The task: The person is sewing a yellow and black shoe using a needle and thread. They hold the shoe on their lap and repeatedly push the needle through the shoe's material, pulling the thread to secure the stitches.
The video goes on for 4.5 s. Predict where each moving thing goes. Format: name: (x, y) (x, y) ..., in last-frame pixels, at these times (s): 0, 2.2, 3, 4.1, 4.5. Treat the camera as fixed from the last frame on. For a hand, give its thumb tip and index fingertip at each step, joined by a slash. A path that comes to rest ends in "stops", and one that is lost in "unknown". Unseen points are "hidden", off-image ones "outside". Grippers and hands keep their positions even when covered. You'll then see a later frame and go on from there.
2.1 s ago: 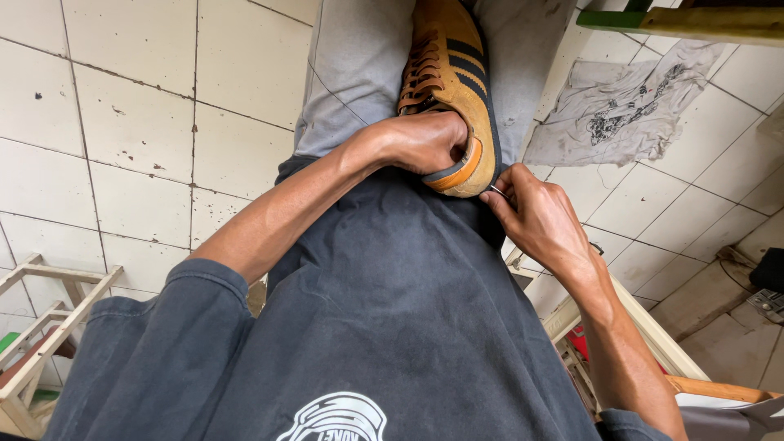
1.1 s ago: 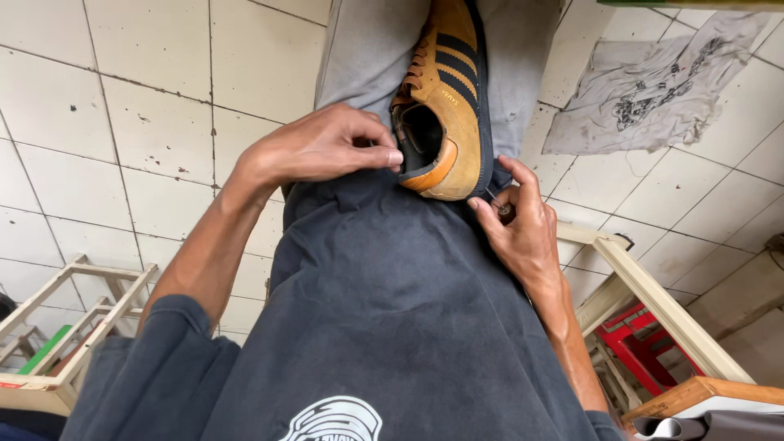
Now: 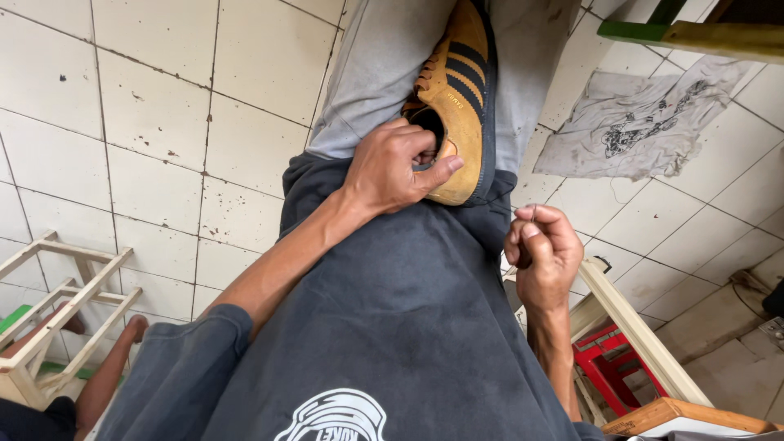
yellow and black sneaker: (459, 105) (448, 112) (448, 112) (432, 111) (450, 117)
sewing awl needle: (522, 245) hidden (505, 222) (457, 192) (600, 226)
thin black thread: (490, 211) hidden (409, 132) (375, 104) (353, 130)
left hand: (456, 166)/(417, 167) (374, 159)/(342, 154) (365, 69)/(378, 98) outside/(338, 38) (274, 106)/(246, 88)

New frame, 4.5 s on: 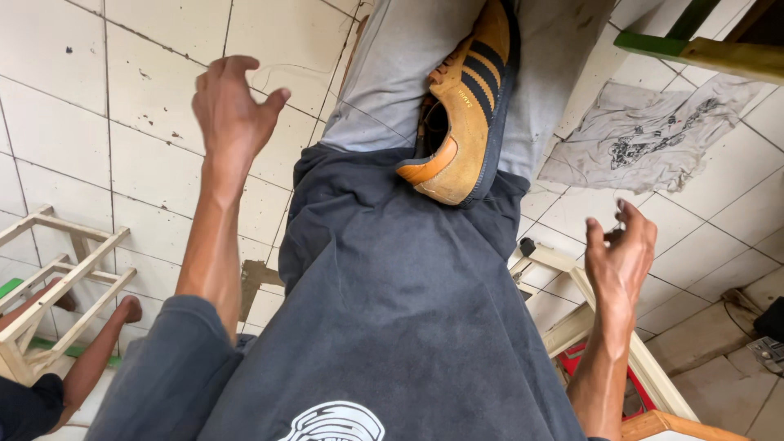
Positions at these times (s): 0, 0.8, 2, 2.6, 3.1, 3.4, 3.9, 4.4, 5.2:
yellow and black sneaker: (470, 110) (481, 106) (486, 111) (489, 106) (491, 103) (484, 98) (476, 89) (474, 94) (484, 92)
sewing awl needle: (615, 233) (507, 205) (509, 203) (488, 192) (490, 193) (494, 194) (510, 199) (516, 199) (517, 206)
thin black thread: (370, 116) (368, 114) (368, 114) (368, 114) (368, 114) (368, 114) (399, 124) (431, 134) (370, 93)
left hand: (293, 85)/(266, 63) (473, 202)/(470, 177) (474, 199)/(450, 175) (458, 183)/(431, 161) (458, 182)/(436, 160) (462, 190)/(437, 170) (468, 198)/(458, 162) (429, 140)/(425, 140) (467, 156)/(479, 160)
right hand: (592, 218)/(615, 200) (507, 222)/(499, 197) (511, 214)/(510, 206) (494, 201)/(492, 199) (485, 193)/(484, 189) (490, 196)/(489, 190) (499, 200)/(498, 192) (506, 197)/(507, 191) (506, 212)/(517, 200)

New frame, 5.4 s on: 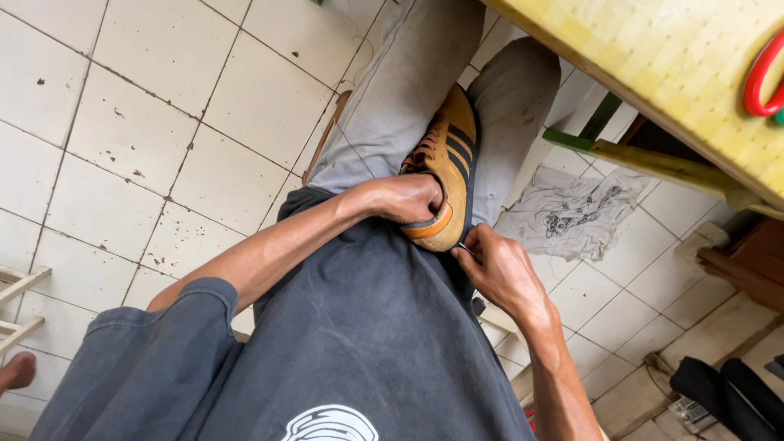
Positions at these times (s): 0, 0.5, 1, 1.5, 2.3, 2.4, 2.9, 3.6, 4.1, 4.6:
sewing awl needle: (467, 250) (463, 254) (463, 256) (474, 265) (465, 258) (470, 265) (487, 253) (476, 267) (507, 287) (597, 342)
thin black thread: (356, 152) (361, 154) (360, 154) (353, 153) (441, 209) (443, 209) (474, 253) (459, 254) (475, 263) (558, 287)
left hand: (435, 225)/(435, 225) (431, 238)/(429, 235) (431, 238)/(434, 236) (427, 222)/(427, 220) (453, 221)/(418, 219) (453, 219)/(418, 216) (446, 212)/(407, 200) (442, 213)/(409, 203) (445, 208)/(410, 201) (384, 211)/(354, 202)
right hand: (458, 255)/(467, 247) (454, 260)/(465, 255) (452, 259)/(466, 255) (454, 258)/(477, 236) (450, 256)/(462, 231) (459, 262)/(462, 247) (484, 256)/(483, 230) (466, 271)/(471, 263) (479, 280)/(489, 274) (601, 327)/(607, 325)

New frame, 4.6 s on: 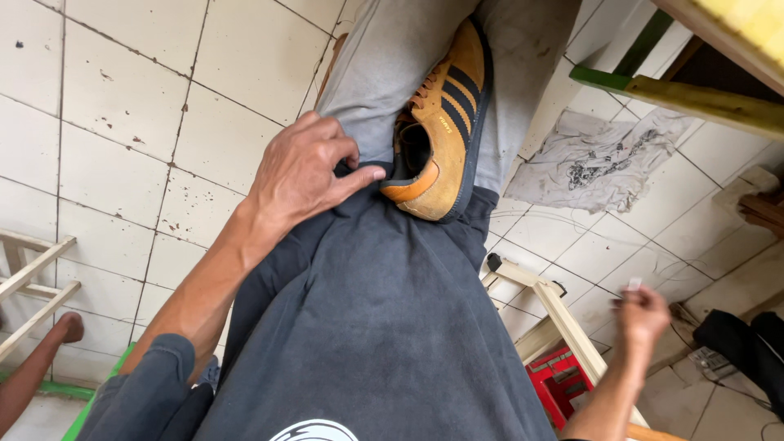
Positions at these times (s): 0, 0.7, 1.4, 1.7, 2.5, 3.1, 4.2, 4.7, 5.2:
sewing awl needle: (622, 301) (502, 242) (473, 203) (473, 202) (478, 217) (474, 214) (475, 210) (475, 210) (454, 203)
thin black thread: (582, 245) (405, 139) (381, 105) (378, 100) (369, 100) stops
left hand: (382, 175)/(348, 165) (381, 53)/(383, 91) unknown
right hand: (627, 287)/(634, 284) (476, 231)/(474, 227) (447, 187)/(449, 185) (451, 192)/(452, 189) (474, 231)/(470, 209) (472, 226)/(462, 205) (476, 221)/(468, 206) (475, 218)/(473, 211) (461, 208)/(455, 203)

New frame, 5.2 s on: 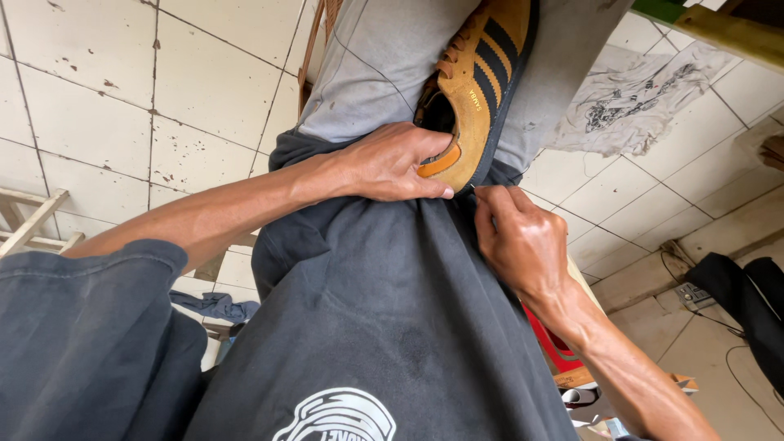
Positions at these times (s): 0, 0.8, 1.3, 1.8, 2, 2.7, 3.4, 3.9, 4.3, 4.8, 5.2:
yellow and black sneaker: (475, 96) (480, 86) (506, 115) (506, 115) (506, 115) (481, 86) (481, 93) (485, 103) (495, 119) (501, 119) (503, 110)
sewing awl needle: (478, 195) (490, 198) (512, 210) (516, 211) (516, 216) (504, 209) (499, 212) (492, 212) (505, 225) (504, 218) (504, 216)
thin black thread: (381, 76) (381, 76) (404, 129) (449, 114) (449, 117) (350, 66) (352, 73) (356, 71) (349, 72) (443, 127) (489, 197)
left hand: (453, 193)/(426, 167) (456, 195)/(423, 170) (415, 174)/(396, 166) (470, 156)/(466, 163) (466, 149)/(467, 162) (446, 160)/(461, 169) (446, 175)/(452, 180) (451, 192)/(457, 190) (448, 179)/(441, 174) (464, 153)/(454, 163) (498, 183)/(446, 177)
right hand: (485, 201)/(479, 195) (480, 196)/(481, 188) (504, 212)/(505, 205) (504, 216)/(506, 208) (504, 220)/(506, 211) (492, 211)/(494, 196) (492, 217)/(499, 205) (478, 217)/(493, 207) (483, 218)/(505, 191) (484, 218)/(521, 171) (492, 200)/(494, 210)

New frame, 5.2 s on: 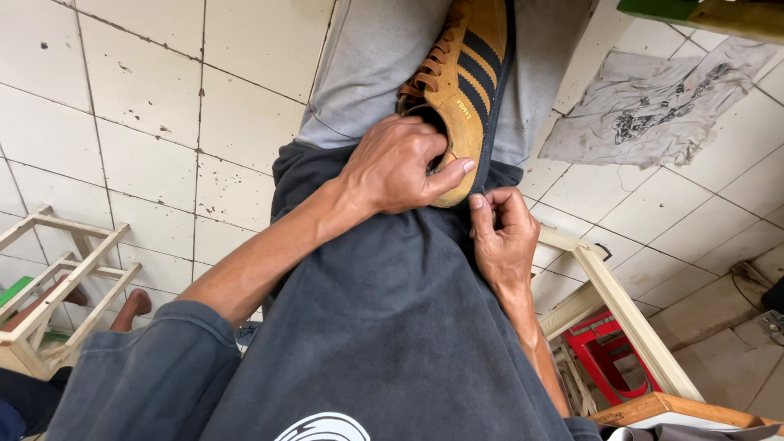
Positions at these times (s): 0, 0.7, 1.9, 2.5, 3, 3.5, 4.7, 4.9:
yellow and black sneaker: (466, 98) (459, 98) (454, 97) (445, 102) (445, 102) (445, 102) (431, 99) (437, 99)
sewing awl needle: (492, 211) (521, 216) (524, 243) (581, 221) (581, 226) (527, 211) (467, 191) (473, 190)
thin black thread: (480, 196) (489, 205) (494, 212) (545, 195) (535, 211) (403, 132) (359, 97) (363, 95)
left hand: (469, 170)/(423, 170) (451, 155)/(402, 153) (441, 153)/(397, 149) (361, 144)/(353, 160) (355, 73)/(370, 97) (347, 53)/(377, 80) outside/(297, 12) outside/(308, 11)
right hand: (478, 196)/(482, 206) (514, 211)/(505, 201) (541, 220)/(547, 214) (575, 211)/(576, 204) (562, 223)/(564, 214) (516, 194)/(502, 181) (439, 182)/(442, 179) (447, 185)/(449, 179)

